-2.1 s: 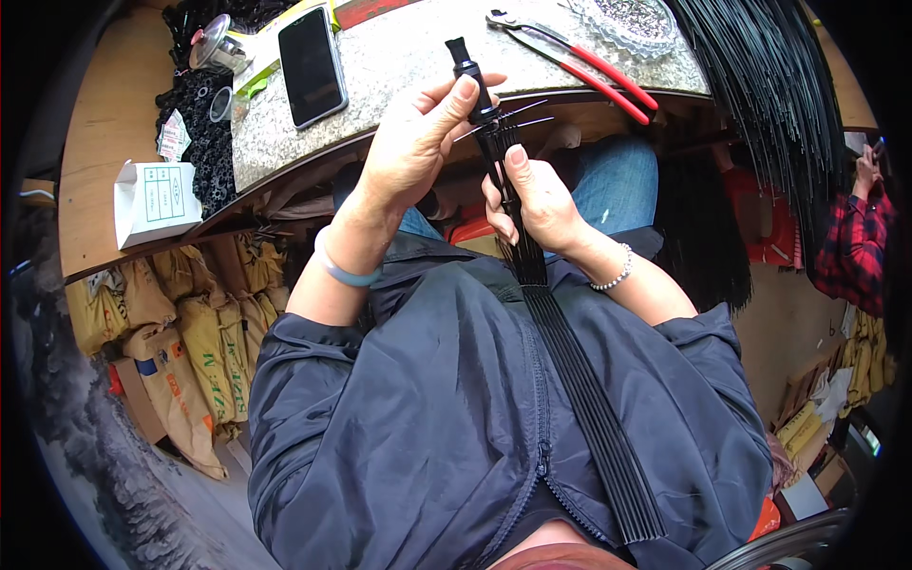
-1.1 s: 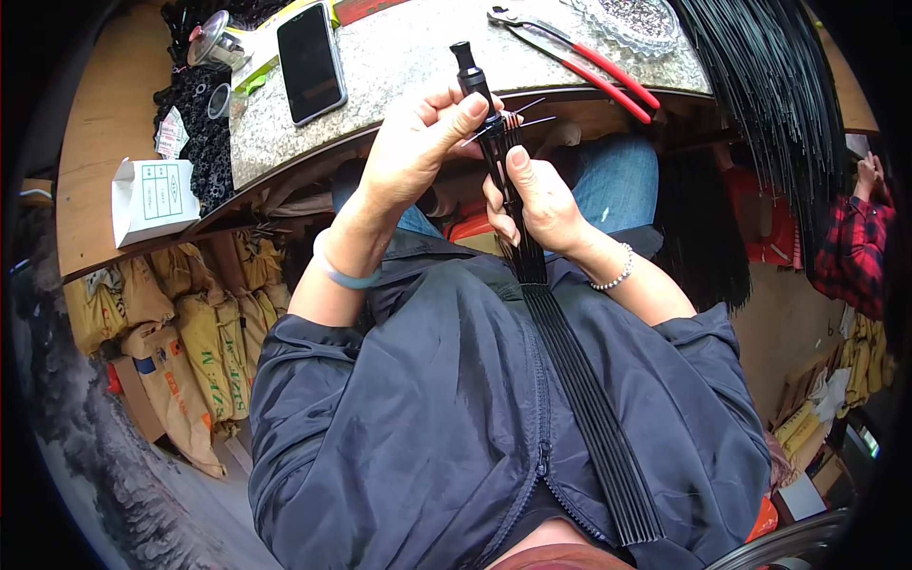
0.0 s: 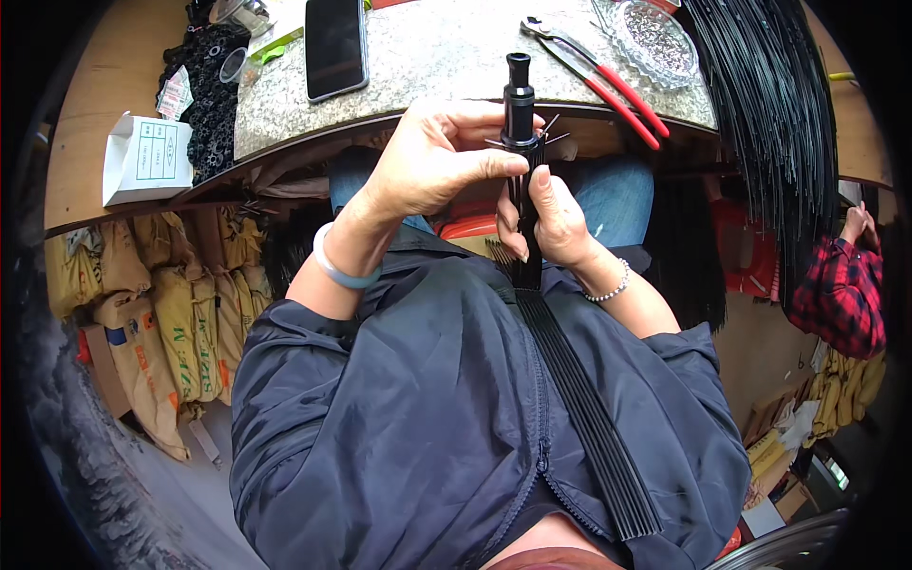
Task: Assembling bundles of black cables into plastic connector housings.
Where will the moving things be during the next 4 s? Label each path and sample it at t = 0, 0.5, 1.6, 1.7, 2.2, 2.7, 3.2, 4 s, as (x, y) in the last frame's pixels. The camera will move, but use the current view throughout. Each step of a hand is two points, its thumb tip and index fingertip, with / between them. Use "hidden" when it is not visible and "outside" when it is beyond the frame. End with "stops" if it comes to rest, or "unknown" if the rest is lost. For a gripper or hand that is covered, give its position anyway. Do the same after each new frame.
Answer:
bundle of thin black rods: (542, 313) (555, 348) (473, 133) (478, 139) (486, 148) (487, 152) (491, 158) (483, 151)
black plastic tubular housing: (519, 100) (545, 195) (511, 26) (503, 25) (492, 32) (479, 30) (471, 37) (458, 37)
left hand: (517, 166)/(534, 125) (525, 240)/(534, 210) (520, 85)/(502, 52) (507, 84)/(496, 53) (489, 88)/(487, 56) (492, 85)/(472, 52) (495, 94)/(472, 56) (468, 90)/(462, 51)
right hand: (547, 166)/(512, 225) (556, 236)/(509, 255) (510, 109)/(491, 108) (516, 113)/(505, 104) (506, 108)/(493, 109) (505, 111)/(492, 105) (502, 112)/(492, 101) (482, 105)/(469, 93)

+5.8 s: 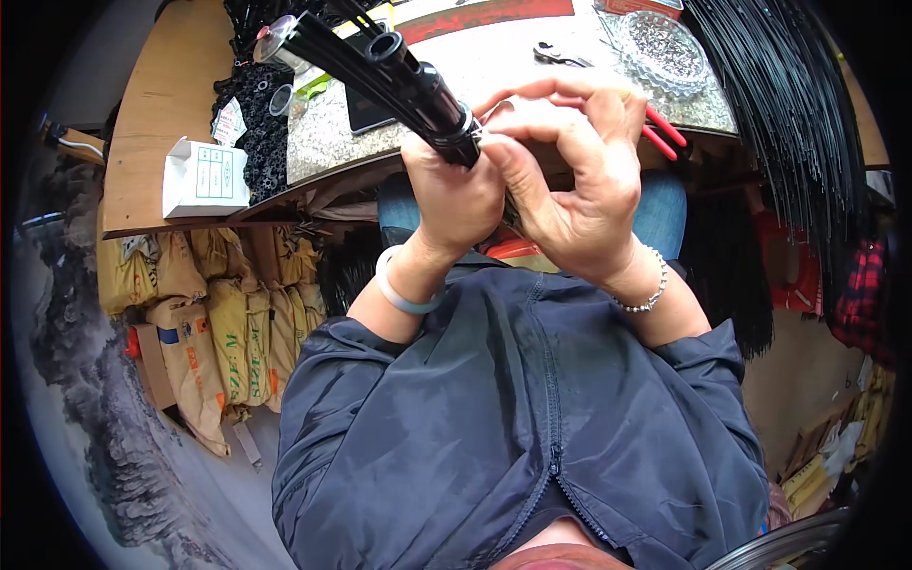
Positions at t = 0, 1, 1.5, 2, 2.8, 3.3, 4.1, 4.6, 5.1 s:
bundle of thin black rods: (449, 147) (412, 136) (424, 129) (426, 151) (426, 162) (435, 160) (422, 137) (432, 142) (439, 145)
black plastic tubular housing: (423, 94) (367, 83) (392, 67) (395, 96) (395, 110) (414, 108) (391, 66) (415, 71) (425, 74)
red-handled pliers: (606, 85) (605, 84) (583, 135) (568, 219) (545, 227) (547, 183) (595, 152) (588, 131) (588, 143)
left hand: (511, 119)/(508, 86) (462, 96)/(472, 64) (459, 97)/(463, 70) (479, 112)/(484, 82) (484, 125)/(493, 96) (488, 127)/(496, 99) (472, 91)/(481, 101) (474, 98)/(486, 89) (487, 108)/(495, 91)
right hand: (484, 157)/(505, 114) (631, 116)/(640, 105) (629, 190)/(621, 142) (616, 288)/(614, 260) (601, 331)/(562, 260) (595, 237)/(561, 177) (633, 215)/(639, 190) (643, 186)/(642, 140) (649, 183)/(664, 158)

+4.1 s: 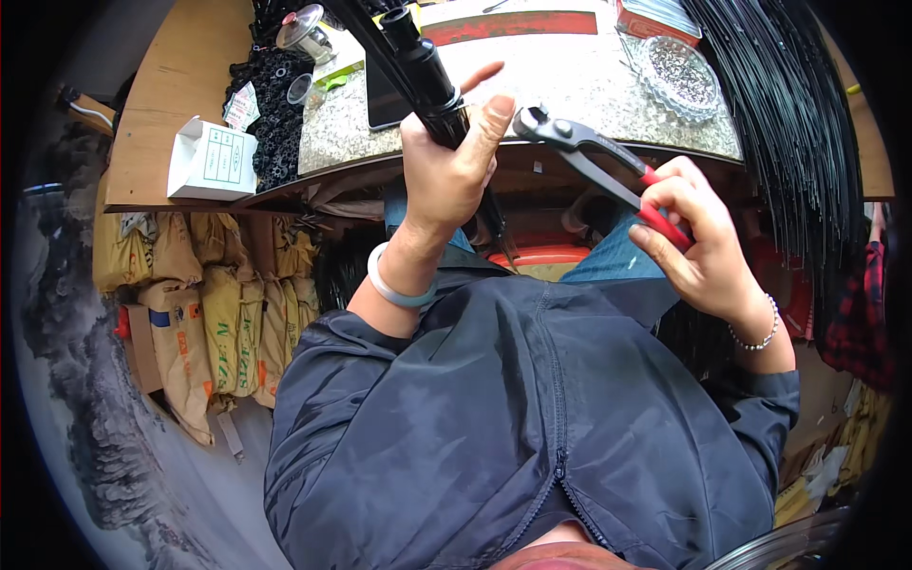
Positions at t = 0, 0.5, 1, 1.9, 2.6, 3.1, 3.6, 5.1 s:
bundle of thin black rods: (447, 138) (455, 144) (462, 148) (468, 166) (471, 167) (493, 164) (473, 157) (495, 180)
black plastic tubular housing: (423, 66) (445, 73) (454, 77) (464, 100) (470, 106) (492, 100) (461, 101) (486, 118)
red-handled pliers: (610, 168) (606, 148) (605, 159) (582, 230) (573, 197) (589, 202) (663, 64) (586, 279)
left hand: (501, 98)/(507, 110) (501, 106)/(511, 98) (513, 116)/(520, 101) (527, 128)/(538, 113) (526, 129)/(533, 115) (543, 130)/(549, 115) (529, 119)/(532, 101) (553, 154)/(563, 129)
right hand: (642, 230)/(649, 207) (654, 203)/(659, 160) (660, 201)/(677, 179) (610, 330)/(586, 281) (611, 255)/(582, 190) (598, 242)/(604, 263) (681, 89)/(696, 81) (559, 173)/(568, 152)

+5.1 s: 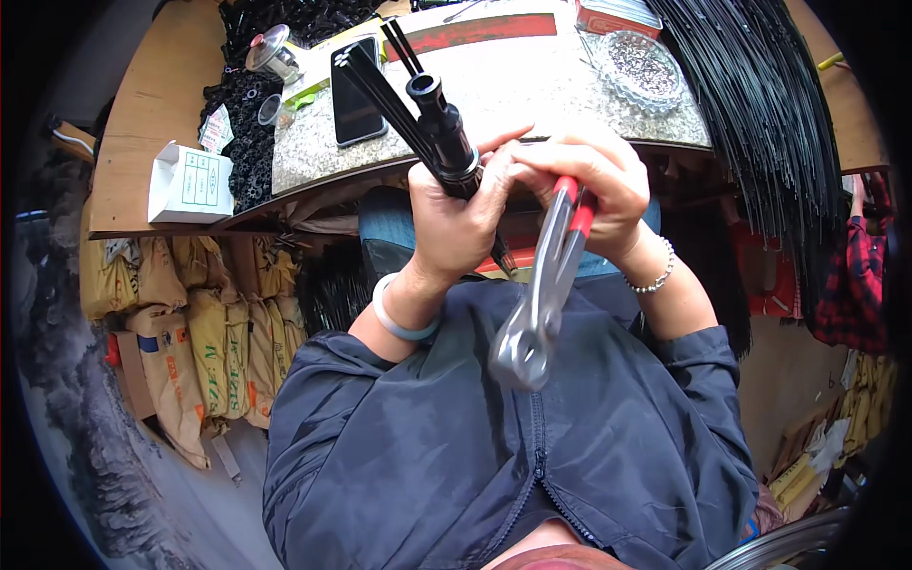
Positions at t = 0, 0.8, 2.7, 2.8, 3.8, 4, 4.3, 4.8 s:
bundle of thin black rods: (456, 188) (453, 187) (426, 162) (426, 163) (403, 149) (372, 151) (344, 161) (338, 189)
black plastic tubular housing: (443, 128) (439, 123) (405, 101) (405, 101) (395, 88) (296, 107) (282, 125) (235, 167)
red-handled pliers: (549, 278) (509, 293) (541, 164) (541, 164) (534, 149) (564, 101) (582, 110) (582, 110)
left hand: (511, 158)/(520, 132) (507, 170)/(517, 128) (471, 120)/(487, 117) (470, 121)/(486, 119) (449, 114)/(464, 92) (382, 94)/(399, 53) (372, 106)/(380, 69) (299, 129)/(318, 83)
right hand: (516, 176)/(521, 154) (481, 183)/(491, 161) (584, 216)/(568, 194) (587, 214)/(570, 193) (568, 190)/(582, 195) (591, 138)/(593, 106) (559, 177)/(557, 142) (518, 306)/(512, 256)

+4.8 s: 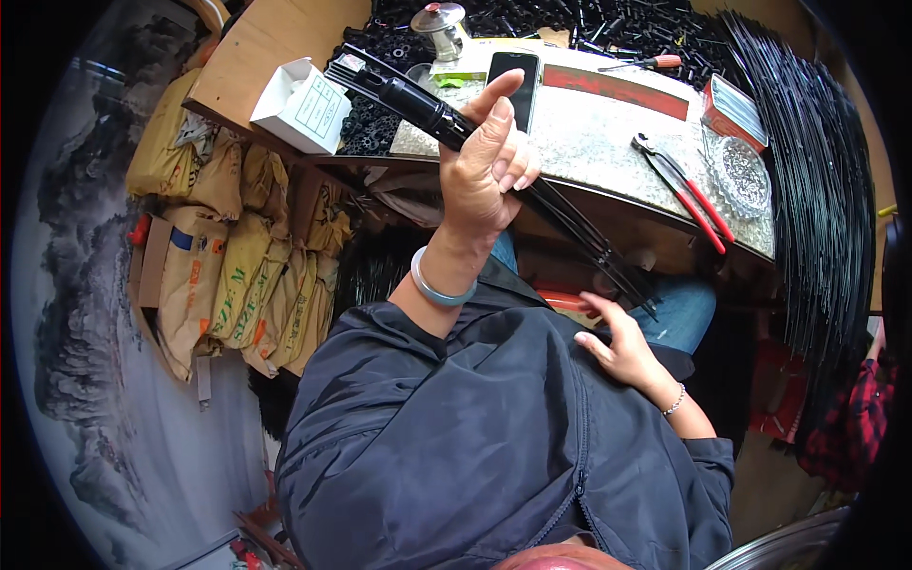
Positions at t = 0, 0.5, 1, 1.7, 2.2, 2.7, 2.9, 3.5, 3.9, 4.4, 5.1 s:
bundle of thin black rods: (506, 174) (736, 338) (671, 268) (654, 230) (648, 222) (647, 219) (651, 221) (686, 240) (691, 243) (693, 249) (685, 255)
black plastic tubular housing: (418, 105) (597, 266) hidden hidden hidden hidden hidden hidden hidden hidden hidden
small round black plastic cap: hidden hidden hidden (692, 83) (722, 131) (718, 138) (719, 143) (723, 171) (732, 178) (729, 186) (717, 169)
left hand: (499, 106)/(525, 78) (605, 279)/(623, 310) (393, 128)/(386, 126) (668, 71)/(689, 58) (700, 118)/(718, 104) (710, 163)/(727, 120) (711, 167)/(725, 126) (710, 189)/(730, 155) (720, 197)/(740, 153) (719, 208)/(737, 105) (725, 203)/(737, 165)
right hand: (579, 341)/(589, 296) (784, 379)/(746, 354) (635, 264)/(657, 273) (646, 248)/(635, 250) (640, 238)/(623, 230) (634, 233)/(619, 227) (635, 233)/(622, 228) (704, 229)/(672, 201) (706, 228)/(665, 197) (707, 229)/(666, 208) (687, 221)/(686, 227)

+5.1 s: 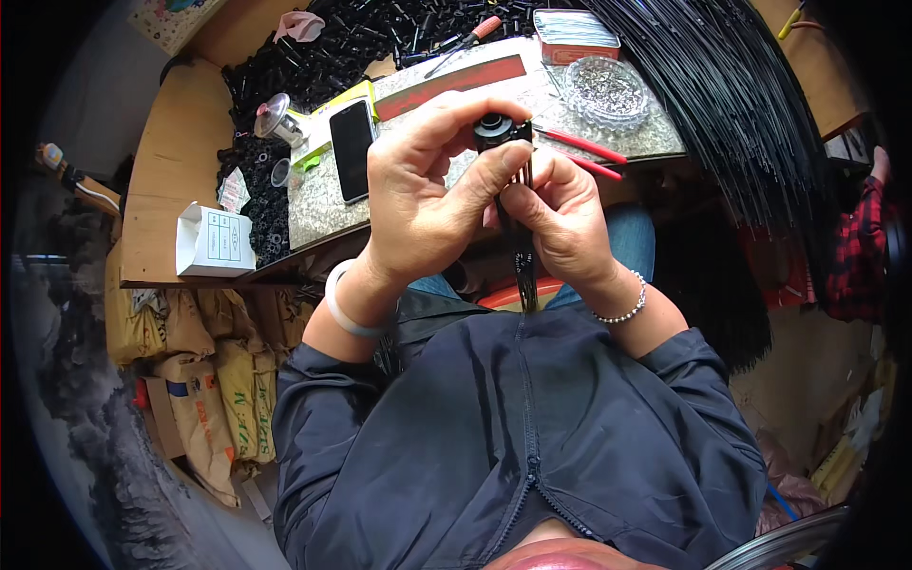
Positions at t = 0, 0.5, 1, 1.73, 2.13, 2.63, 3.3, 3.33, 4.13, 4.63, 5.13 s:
bundle of thin black rods: (519, 228) (519, 231) (511, 240) (475, 211) (461, 218) (408, 209) (416, 186) (416, 187) (436, 202) (443, 207) (447, 208)
red-handled pliers: (563, 145) (563, 145) (563, 145) (563, 145) (563, 145) (563, 145) (548, 168) (543, 168) (529, 245) (529, 213) (523, 218)
small round black plastic cap: (493, 128) (498, 132) (488, 140) (450, 139) (435, 172) (393, 187) (400, 158) (401, 157) (426, 172) (436, 183) (440, 182)
left hand: (523, 155)/(517, 106) (509, 157)/(513, 108) (516, 163)/(516, 124) (469, 129)/(452, 58) (499, 156)/(516, 162) (432, 154)/(442, 126) (426, 131)/(444, 121) (427, 129)/(445, 120) (456, 140)/(477, 124) (470, 152)/(485, 134) (466, 153)/(480, 134)
right hand: (511, 191)/(520, 194) (517, 196)/(517, 184) (521, 190)/(512, 159) (466, 188)/(479, 167) (467, 246)/(458, 215) (518, 191)/(527, 183) (588, 209)/(573, 172) (592, 209)/(571, 171) (593, 361)/(571, 310) (585, 254)/(560, 198) (568, 257)/(529, 208)

